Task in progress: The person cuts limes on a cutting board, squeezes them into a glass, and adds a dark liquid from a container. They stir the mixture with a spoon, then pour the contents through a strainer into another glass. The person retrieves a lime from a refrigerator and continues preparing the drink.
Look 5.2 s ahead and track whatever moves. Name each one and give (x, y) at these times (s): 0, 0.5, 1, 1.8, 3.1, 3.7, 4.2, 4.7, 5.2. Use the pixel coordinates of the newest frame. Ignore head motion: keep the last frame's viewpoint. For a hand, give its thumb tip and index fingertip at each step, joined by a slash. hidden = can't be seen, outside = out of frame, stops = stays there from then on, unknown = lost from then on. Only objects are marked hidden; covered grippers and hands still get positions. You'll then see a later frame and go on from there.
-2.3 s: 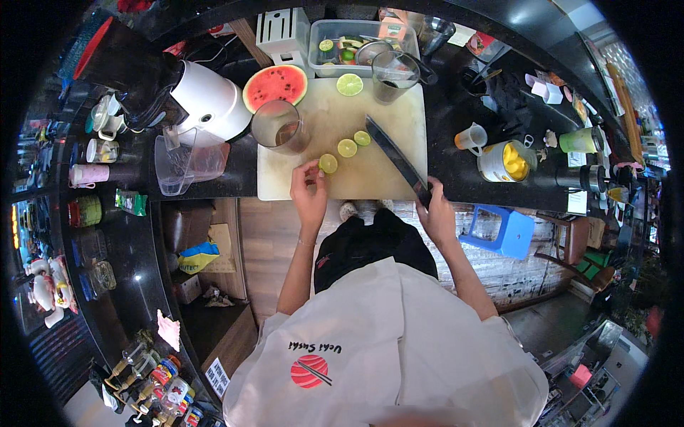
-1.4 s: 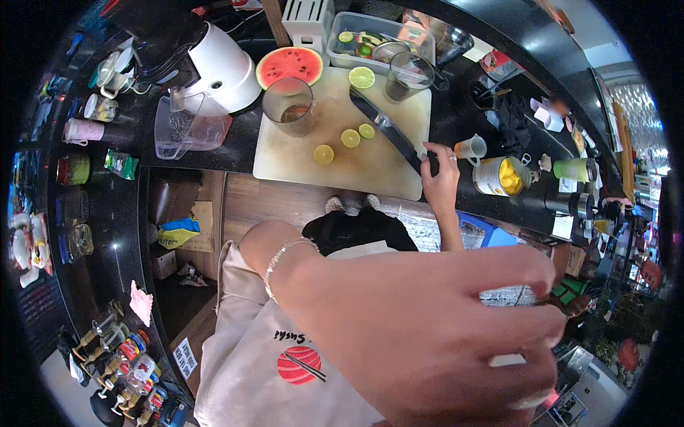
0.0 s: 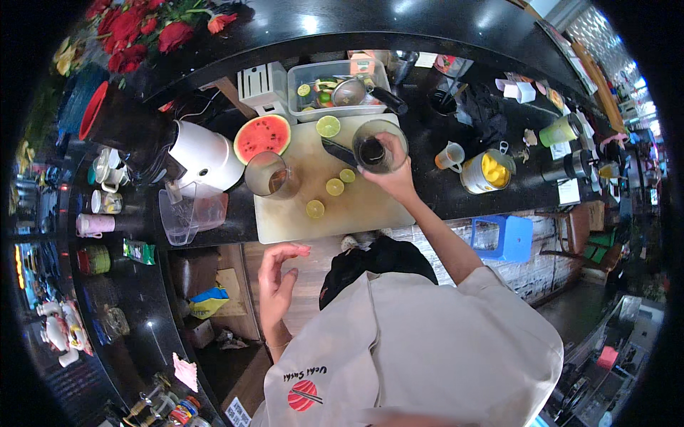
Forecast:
dark translucent shaker cup: (378, 147) (405, 172) (428, 144) (426, 122) stops
glass of tea: (271, 176) (271, 176) (271, 176) (271, 176) (271, 176) (276, 174) (281, 188) stops
tea bag with string: hidden hidden hidden hidden hidden (273, 185) (283, 196) (281, 196) (285, 189)
left hand: (295, 275)/(295, 249) (314, 249)/(324, 225) (286, 258)/(289, 235) (285, 211)/(280, 183) (252, 166)/(257, 162) (252, 170)/(256, 164) (242, 185)/(240, 180) (237, 213)/(243, 206) (223, 194)/(223, 184)
right hand: (363, 167)/(378, 139) (387, 194)/(401, 162) (407, 160)/(426, 140) (404, 136)/(424, 125) (385, 196)/(388, 173) (281, 203)/(291, 147) (294, 210)/(292, 159) (445, 152)/(440, 140) (449, 113)/(449, 109)

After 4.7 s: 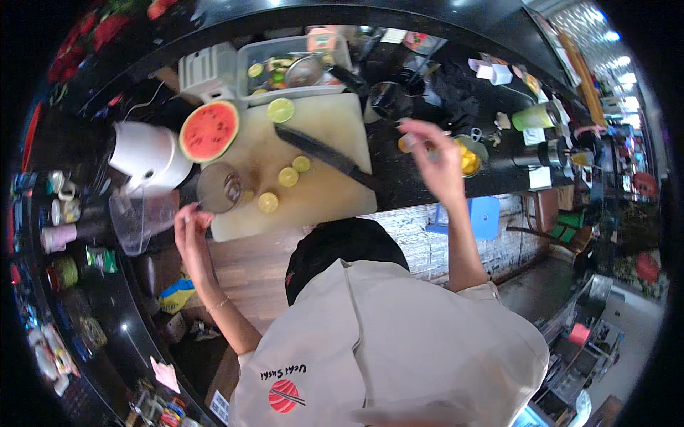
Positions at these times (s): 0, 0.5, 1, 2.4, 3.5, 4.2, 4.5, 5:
long gold spoon: hidden (418, 87) (426, 91) (420, 93) (293, 140) (234, 191) (233, 196) (227, 193)
tea bag with string: (232, 190) (233, 187) (229, 191) (218, 177) (218, 194) (225, 194) stops
left hand: (187, 214)/(193, 205) (168, 201)/(167, 189) (158, 196)/(165, 186) (192, 178)/(188, 165) (184, 193)/(190, 181) (238, 222)/(206, 183) (247, 220)/(215, 173) (246, 220)/(215, 173)
right hand: (410, 140)/(405, 126) (416, 93)/(416, 89) (449, 97)/(443, 95) (444, 122)/(440, 109) (356, 132)/(332, 134) (242, 203)/(240, 194) (238, 206)/(241, 199) (231, 201)/(236, 196)

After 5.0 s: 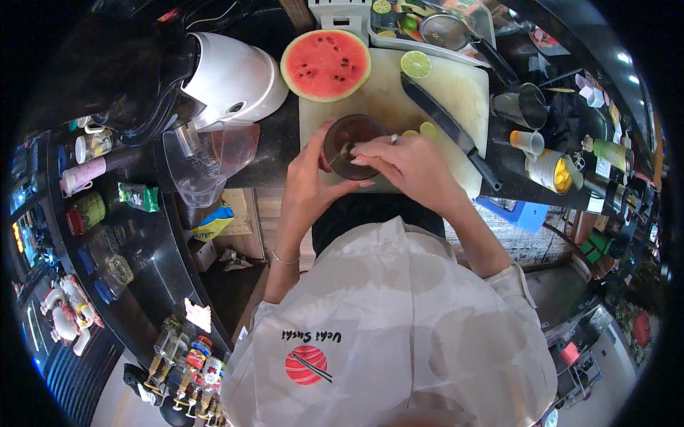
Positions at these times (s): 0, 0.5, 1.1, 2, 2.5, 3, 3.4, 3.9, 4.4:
long gold spoon: (355, 151) (358, 156) (355, 160) (362, 149) (359, 150) (358, 159) (360, 166) (363, 159) (365, 151)
right hand: (363, 162)/(365, 156) (365, 157)/(364, 153) (364, 161)/(362, 158) (368, 151)/(367, 149) (364, 148)/(367, 151) (362, 158)/(363, 159) (363, 163)/(365, 165) (366, 160)/(363, 159) (366, 153)/(366, 154)

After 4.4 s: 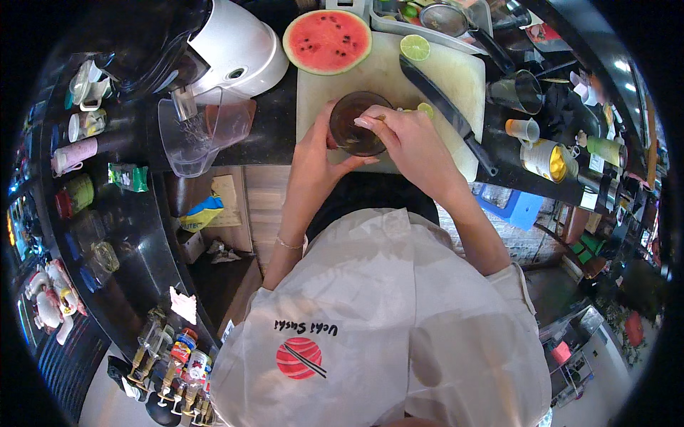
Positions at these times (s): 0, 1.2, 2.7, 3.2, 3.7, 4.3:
long gold spoon: (364, 122) (368, 115) (377, 115) (382, 115) (384, 120) (387, 119)
left hand: (369, 159)/(337, 101) (364, 166)/(325, 109) (264, 155)/(280, 177) (297, 109)/(298, 114) outside (368, 34)/(373, 23)
right hand: (366, 123)/(365, 126) (375, 114)/(370, 112) (382, 117)/(381, 114) (394, 128)/(390, 122) (389, 141)/(383, 131) (390, 132)/(390, 123)

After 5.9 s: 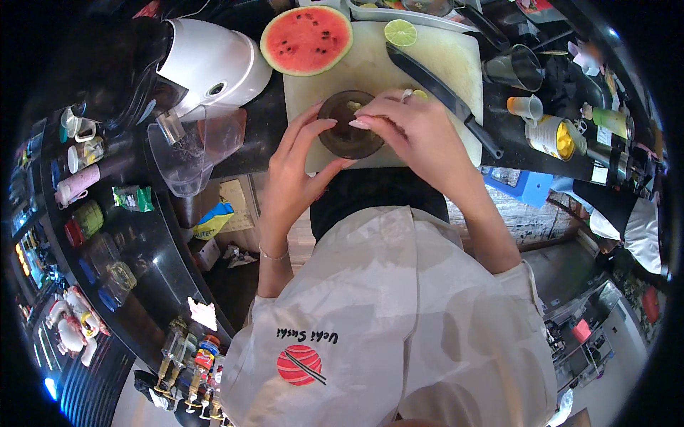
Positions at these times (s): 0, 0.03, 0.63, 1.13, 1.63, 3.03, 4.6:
long gold spoon: (360, 113) (361, 112) (357, 122) (360, 118) (370, 114) (388, 110) (377, 115)
left hand: (345, 161)/(333, 121) (346, 160)/(333, 120) (347, 156)/(334, 115) (346, 154)/(333, 116) (345, 156)/(333, 121) (336, 159)/(337, 145) (339, 156)/(334, 135)
right hand: (363, 121)/(366, 114) (365, 119)/(367, 112) (377, 128)/(365, 118) (371, 122)/(368, 122) (378, 114)/(377, 113) (397, 118)/(391, 100) (368, 111)/(368, 109)

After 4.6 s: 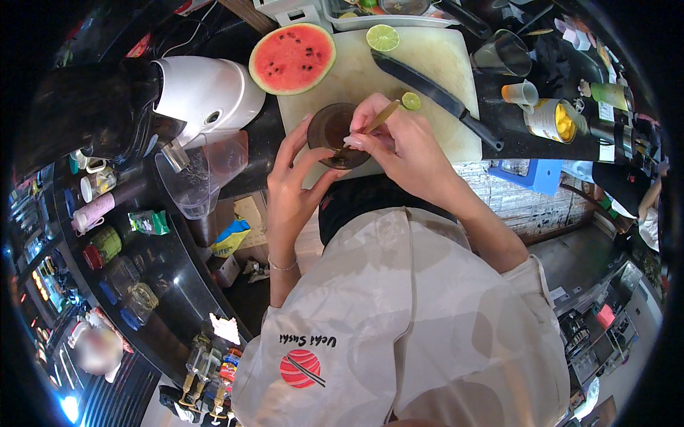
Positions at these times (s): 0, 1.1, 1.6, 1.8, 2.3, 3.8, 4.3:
long gold spoon: (366, 130) (355, 131) (347, 131) (346, 132) (367, 104) (355, 138) (365, 118)
right hand: (355, 127)/(357, 124) (345, 135)/(348, 135) (336, 136)/(340, 130) (337, 137)/(339, 133) (355, 102)/(356, 114) (344, 147)/(346, 147) (354, 120)/(359, 127)

